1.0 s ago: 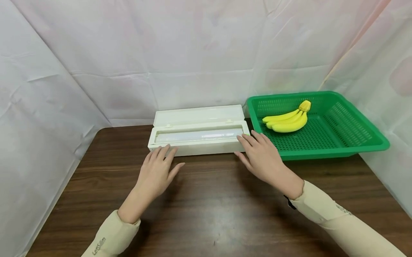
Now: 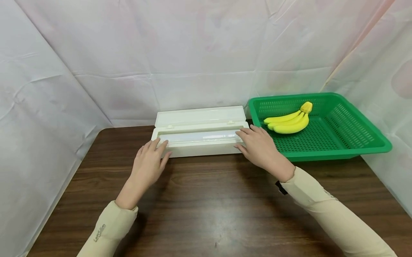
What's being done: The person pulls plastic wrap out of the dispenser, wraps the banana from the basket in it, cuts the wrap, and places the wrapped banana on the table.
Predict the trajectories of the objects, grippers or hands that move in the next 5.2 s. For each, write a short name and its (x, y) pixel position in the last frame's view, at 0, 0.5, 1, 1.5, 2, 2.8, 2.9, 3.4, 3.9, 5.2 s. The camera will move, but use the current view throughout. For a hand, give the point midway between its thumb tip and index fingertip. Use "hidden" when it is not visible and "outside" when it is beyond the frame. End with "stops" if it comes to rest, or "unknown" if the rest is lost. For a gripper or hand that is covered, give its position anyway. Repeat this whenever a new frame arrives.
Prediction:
left hand: (167, 148) (164, 143) (169, 142) (170, 143) (168, 140) (166, 140) (165, 141) (163, 140) (162, 141) (159, 139)
right hand: (236, 140) (239, 140) (241, 138) (244, 138) (244, 137) (246, 136) (245, 137) (244, 139) (244, 136) (244, 133)

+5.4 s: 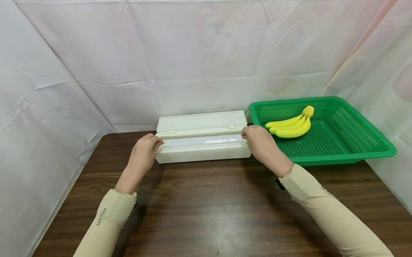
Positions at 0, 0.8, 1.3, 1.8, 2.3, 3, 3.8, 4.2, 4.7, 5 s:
clear plastic wrap: (203, 141) (202, 140) (202, 139) (201, 138) (201, 138) (201, 136) (201, 134) stops
left hand: (160, 143) (157, 141) (156, 138) (154, 136) (153, 135) (151, 132) (148, 129) (147, 128) (144, 126) (143, 125)
right hand: (247, 136) (245, 135) (245, 133) (246, 130) (246, 128) (246, 124) (247, 121) (248, 119) stops

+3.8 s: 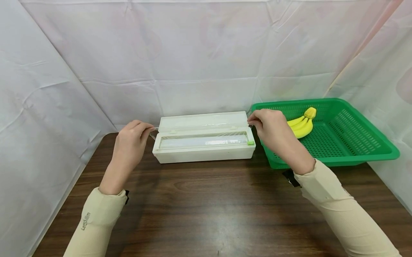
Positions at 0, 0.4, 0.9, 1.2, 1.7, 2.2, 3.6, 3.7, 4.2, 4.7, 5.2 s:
clear plastic wrap: (203, 134) (203, 133) (202, 132) (201, 132) (202, 131) (201, 129) (201, 127) (201, 126) (200, 126) (200, 129) hidden
left hand: (150, 129) (149, 128) (146, 126) (145, 125) (144, 122) (141, 120) (133, 112) (132, 111) (127, 110) (119, 114) unknown
right hand: (249, 121) (250, 120) (250, 119) (252, 118) (254, 116) (255, 113) (260, 104) (260, 105) (266, 103) (271, 111) unknown

